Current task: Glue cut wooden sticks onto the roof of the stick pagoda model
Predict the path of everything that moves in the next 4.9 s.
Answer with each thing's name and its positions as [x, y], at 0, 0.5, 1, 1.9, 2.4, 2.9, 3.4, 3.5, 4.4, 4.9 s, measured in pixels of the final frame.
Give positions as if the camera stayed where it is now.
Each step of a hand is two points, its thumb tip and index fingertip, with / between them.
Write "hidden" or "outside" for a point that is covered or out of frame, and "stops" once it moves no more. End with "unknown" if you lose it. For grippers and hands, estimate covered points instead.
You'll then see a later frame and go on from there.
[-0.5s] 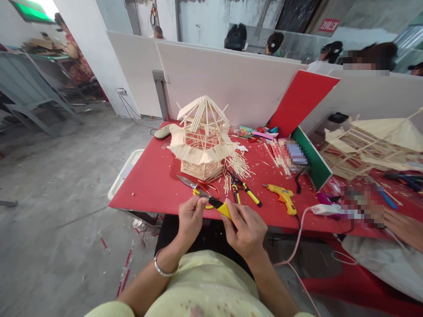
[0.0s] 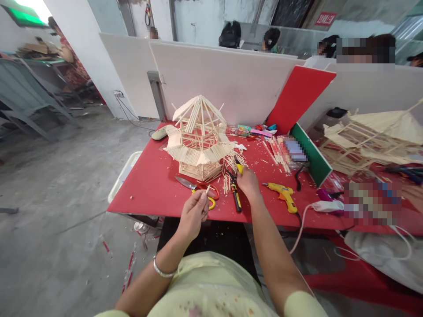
yellow hot glue gun: [283, 192] [283, 192] [283, 192] [273, 147] [243, 101] [235, 101] [233, 100] [234, 99] [233, 101] [231, 106]
short wooden stick: [207, 191] [217, 178] [201, 140] [227, 148] [199, 123] [197, 117] [196, 117] [196, 117] [196, 118] [194, 125]
left hand: [206, 193]/[212, 197] [215, 181]/[219, 188] [201, 148]/[200, 152] [229, 158]/[225, 160] [200, 131]/[199, 135] [198, 125]/[196, 131] [197, 125]/[195, 131] [198, 125]/[195, 130] [196, 125]/[194, 130] [194, 131]/[194, 137]
right hand: [240, 173]/[242, 169] [222, 166]/[218, 171] [222, 133]/[218, 126] [271, 162]/[272, 161] [232, 116]/[246, 107] [226, 113]/[240, 104] [223, 111]/[238, 103] [223, 112]/[237, 103] [224, 112]/[237, 104] [228, 118]/[236, 108]

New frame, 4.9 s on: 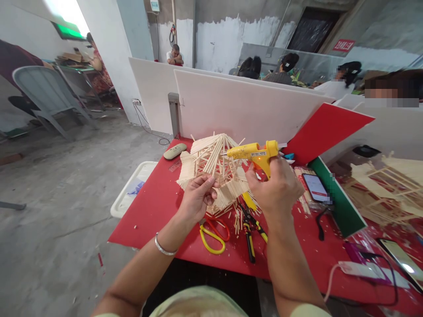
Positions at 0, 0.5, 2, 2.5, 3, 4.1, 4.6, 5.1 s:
yellow hot glue gun: [258, 152] [253, 159] [261, 160] [264, 161] [264, 161] [261, 144] [259, 159] [254, 161]
short wooden stick: [215, 167] [216, 170] [215, 174] [216, 177] [216, 177] [220, 160] stops
left hand: [215, 178]/[213, 179] [215, 178]/[212, 179] [215, 185]/[214, 186] [216, 187]/[213, 186] [216, 186]/[213, 186] [220, 172]/[217, 175] stops
right hand: [255, 168]/[265, 157] [253, 173]/[262, 164] [261, 174]/[268, 166] [264, 175]/[271, 166] [266, 175]/[270, 168] [260, 159]/[268, 150] [259, 172]/[266, 164] [255, 175]/[260, 166]

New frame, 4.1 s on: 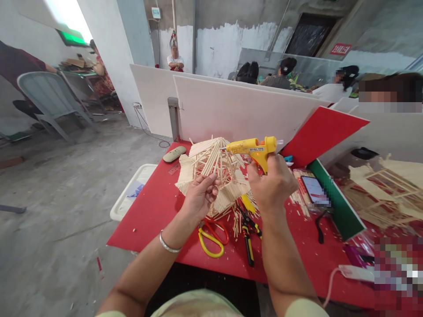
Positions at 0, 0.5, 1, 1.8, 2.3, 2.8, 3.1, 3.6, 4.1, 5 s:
yellow hot glue gun: [256, 148] [255, 162] [251, 165] [257, 164] [253, 159] stops
right hand: [256, 163]/[263, 154] [255, 175]/[262, 167] [252, 178]/[256, 169] [254, 177]/[260, 170] [252, 172]/[258, 164] [243, 169]/[250, 165] stops

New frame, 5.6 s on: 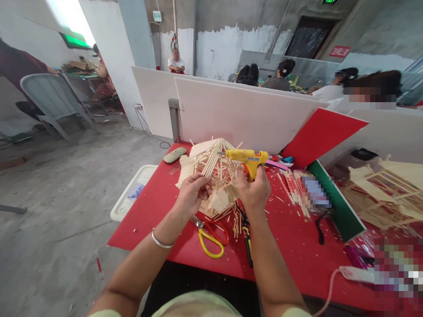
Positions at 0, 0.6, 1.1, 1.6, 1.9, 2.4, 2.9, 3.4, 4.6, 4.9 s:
yellow hot glue gun: [251, 158] [251, 158] [258, 161] [290, 219] [297, 241] stops
short wooden stick: hidden hidden hidden hidden hidden hidden hidden [258, 185] [220, 188] [217, 175]
left hand: [212, 177]/[208, 181] [212, 178]/[208, 182] [211, 180]/[208, 182] [235, 229]/[233, 241] [257, 242]/[253, 249] [251, 243]/[248, 236] [257, 233]/[257, 233] [256, 231]/[256, 233] [223, 199]/[220, 198] [218, 186]/[215, 185]
right hand: [240, 169]/[250, 167] [241, 169]/[251, 164] [244, 170]/[254, 167] [282, 230]/[285, 229] [301, 253]/[304, 250] [260, 209]/[255, 206] [253, 188]/[255, 186] [259, 187]/[258, 190] [221, 188]/[219, 181] [221, 177]/[219, 170]

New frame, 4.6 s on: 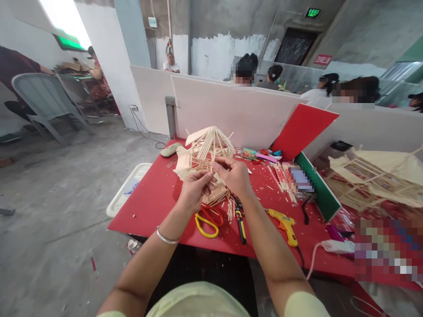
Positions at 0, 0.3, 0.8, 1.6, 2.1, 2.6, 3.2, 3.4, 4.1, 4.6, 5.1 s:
black and yellow snips: [239, 214] [239, 214] [239, 214] [239, 214] [239, 214] [241, 216] [246, 222] [245, 223] [236, 239] [234, 238] hidden
short wooden stick: [213, 165] [210, 155] [210, 153] [213, 162] [229, 215] [225, 207] [225, 207] [226, 209] [226, 211] [225, 213] [229, 214]
left hand: [216, 172]/[213, 175] [211, 163]/[209, 165] [209, 161]/[207, 164] [210, 174]/[210, 174] [227, 212]/[226, 213] [228, 213]/[229, 212] [228, 211]/[226, 211] [229, 210]/[227, 210] [230, 214]/[231, 216] [230, 217]/[231, 222] [233, 216]/[231, 221]
right hand: [214, 164]/[212, 160] [214, 156]/[212, 151] [215, 151]/[213, 146] [216, 160]/[215, 156] [235, 219]/[232, 218] [244, 235]/[254, 215] [250, 239]/[251, 215] [261, 245]/[241, 232] [244, 262]/[242, 226] [243, 261]/[240, 225] unknown

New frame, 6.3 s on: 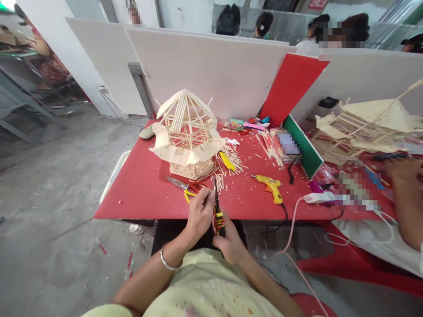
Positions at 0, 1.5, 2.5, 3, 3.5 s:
short wooden stick: [214, 188] [213, 188] [209, 190] stops
left hand: [214, 194]/[210, 204] [211, 193]/[213, 194] [211, 193]/[210, 189] [211, 196]/[205, 199] [211, 198]/[207, 199]
right hand: [216, 237]/[212, 221] [206, 231]/[206, 220] [214, 227]/[215, 201] [213, 228]/[210, 206] [213, 228]/[210, 211]

